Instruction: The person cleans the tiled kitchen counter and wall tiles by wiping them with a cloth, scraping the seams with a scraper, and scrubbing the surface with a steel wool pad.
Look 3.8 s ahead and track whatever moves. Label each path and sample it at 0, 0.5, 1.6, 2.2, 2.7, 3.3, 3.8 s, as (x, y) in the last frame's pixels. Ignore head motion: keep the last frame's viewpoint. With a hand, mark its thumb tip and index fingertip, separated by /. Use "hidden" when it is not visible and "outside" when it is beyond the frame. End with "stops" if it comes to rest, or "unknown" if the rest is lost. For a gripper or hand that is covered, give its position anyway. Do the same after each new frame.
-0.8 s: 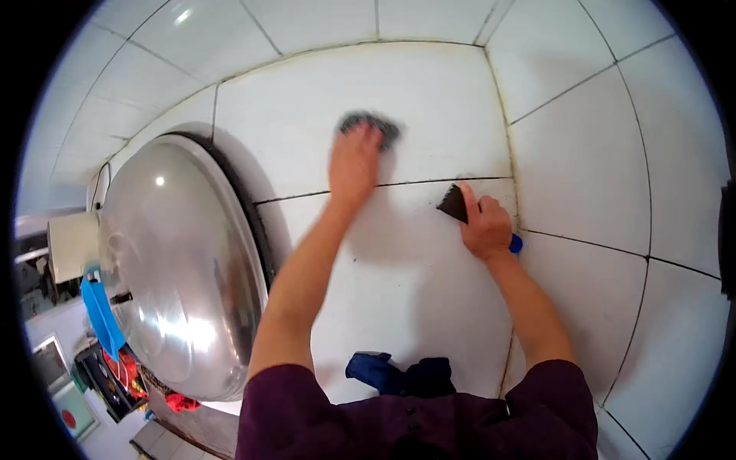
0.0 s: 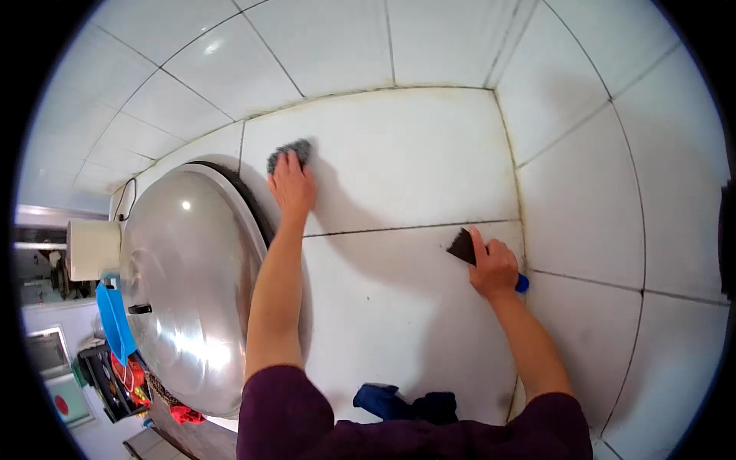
gray steel wool pad: (290, 158) (393, 94) (343, 237) stops
metal scraper with blue handle: (477, 255) (477, 255) (478, 254) (511, 218) (511, 222) (509, 216) (509, 216)
left hand: (306, 170)/(295, 155) (407, 109)/(406, 96) (347, 256)/(349, 234) unknown
right hand: (476, 260)/(471, 228) (482, 259)/(474, 229) (475, 261)/(473, 229) (515, 229)/(520, 223) (516, 228)/(519, 219) (512, 220)/(517, 217) (513, 227)/(516, 220)

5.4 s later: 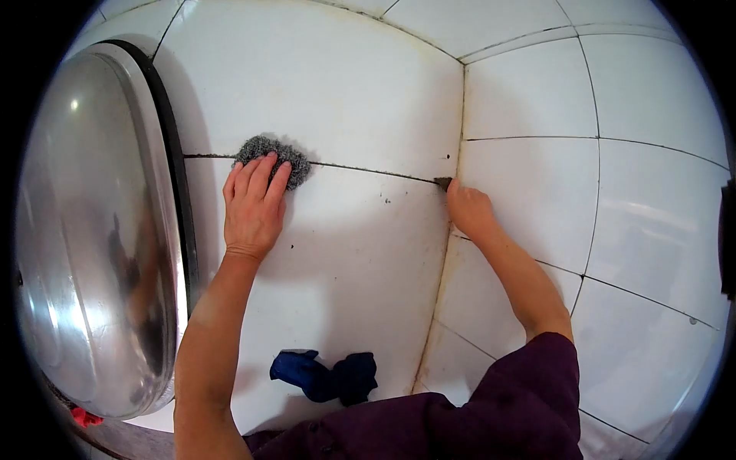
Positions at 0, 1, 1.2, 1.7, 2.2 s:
metal scraper with blue handle: (450, 187) (454, 142) (454, 158) (457, 148) (455, 136)
right hand: (455, 196)/(460, 188) (458, 159)/(462, 157) (461, 164)/(463, 164) (464, 156)/(465, 157) (462, 153)/(464, 154)

